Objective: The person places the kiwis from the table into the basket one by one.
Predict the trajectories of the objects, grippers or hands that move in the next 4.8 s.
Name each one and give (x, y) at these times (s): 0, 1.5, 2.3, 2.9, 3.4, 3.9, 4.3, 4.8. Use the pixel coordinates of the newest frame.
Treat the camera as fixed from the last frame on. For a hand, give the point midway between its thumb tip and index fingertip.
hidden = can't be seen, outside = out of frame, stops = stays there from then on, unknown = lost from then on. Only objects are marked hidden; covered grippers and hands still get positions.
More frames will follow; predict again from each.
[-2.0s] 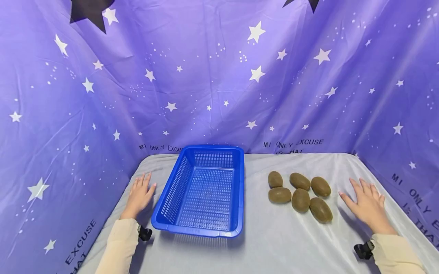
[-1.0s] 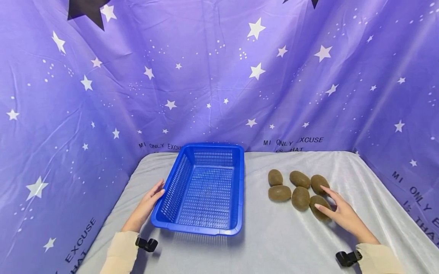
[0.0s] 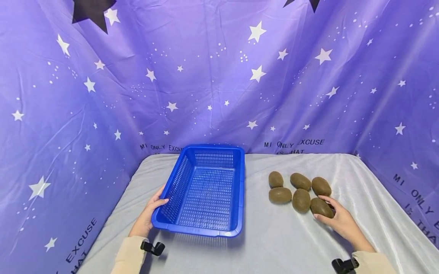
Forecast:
brown kiwi: (322, 209) (307, 195) (264, 186) (233, 188) (224, 200) stops
right hand: (321, 207) (307, 192) (263, 184) (230, 188) (221, 200) (221, 201) (224, 197) (255, 192)

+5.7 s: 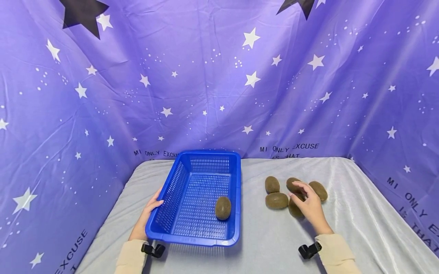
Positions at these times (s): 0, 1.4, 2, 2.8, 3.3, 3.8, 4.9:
brown kiwi: (296, 205) (298, 204) (297, 202) (285, 192) (264, 188) (238, 190) (226, 200)
right hand: (296, 190) (295, 202) (296, 200) (284, 190) (262, 185) (236, 188) (223, 199)

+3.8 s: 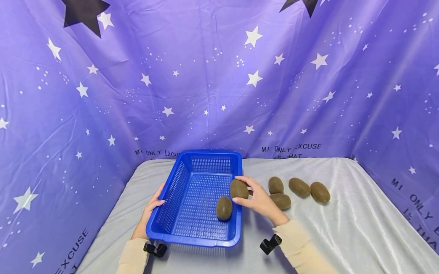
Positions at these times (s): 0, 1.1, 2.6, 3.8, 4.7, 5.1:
brown kiwi: (239, 191) (227, 200) (216, 232) stops
brown kiwi: (281, 202) (281, 202) (278, 200) (271, 196) (250, 193) (242, 195)
right hand: (237, 189) (224, 200) (281, 198) (273, 194) (251, 191) (241, 194)

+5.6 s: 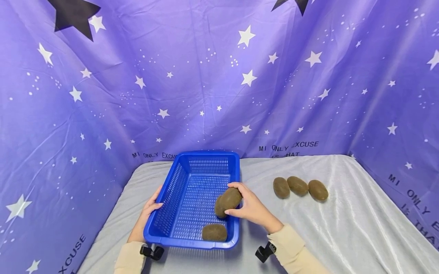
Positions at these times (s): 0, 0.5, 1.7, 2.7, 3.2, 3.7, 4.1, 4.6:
brown kiwi: (230, 199) (223, 213) stops
brown kiwi: (318, 190) (318, 190) (318, 190) (318, 189) (319, 189) (317, 188) (314, 186) (296, 185)
right hand: (229, 199) (228, 201) (281, 195) (324, 190) (324, 190) (323, 189) (319, 186) (299, 184)

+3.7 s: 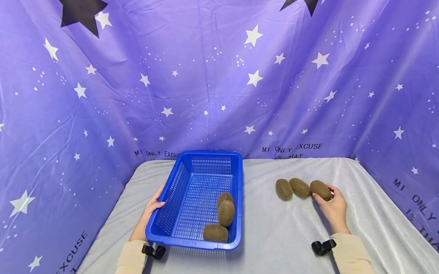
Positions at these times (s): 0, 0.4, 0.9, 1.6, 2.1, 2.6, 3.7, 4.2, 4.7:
brown kiwi: (321, 191) (318, 188) (300, 187) (270, 188) (247, 191) (236, 188) (227, 182) stops
right hand: (326, 192) (323, 188) (303, 186) (273, 189) (249, 191) (238, 187) (236, 184) (261, 185) (289, 182)

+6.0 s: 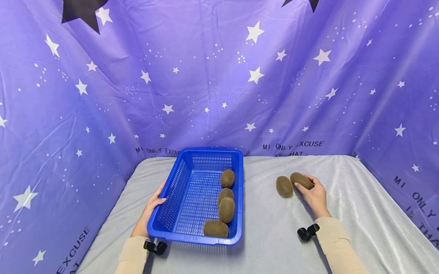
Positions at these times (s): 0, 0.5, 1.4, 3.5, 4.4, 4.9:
brown kiwi: (301, 181) (288, 177) (265, 172) (229, 179) stops
right hand: (305, 180) (291, 175) (266, 172) (243, 176) (284, 176) (285, 182)

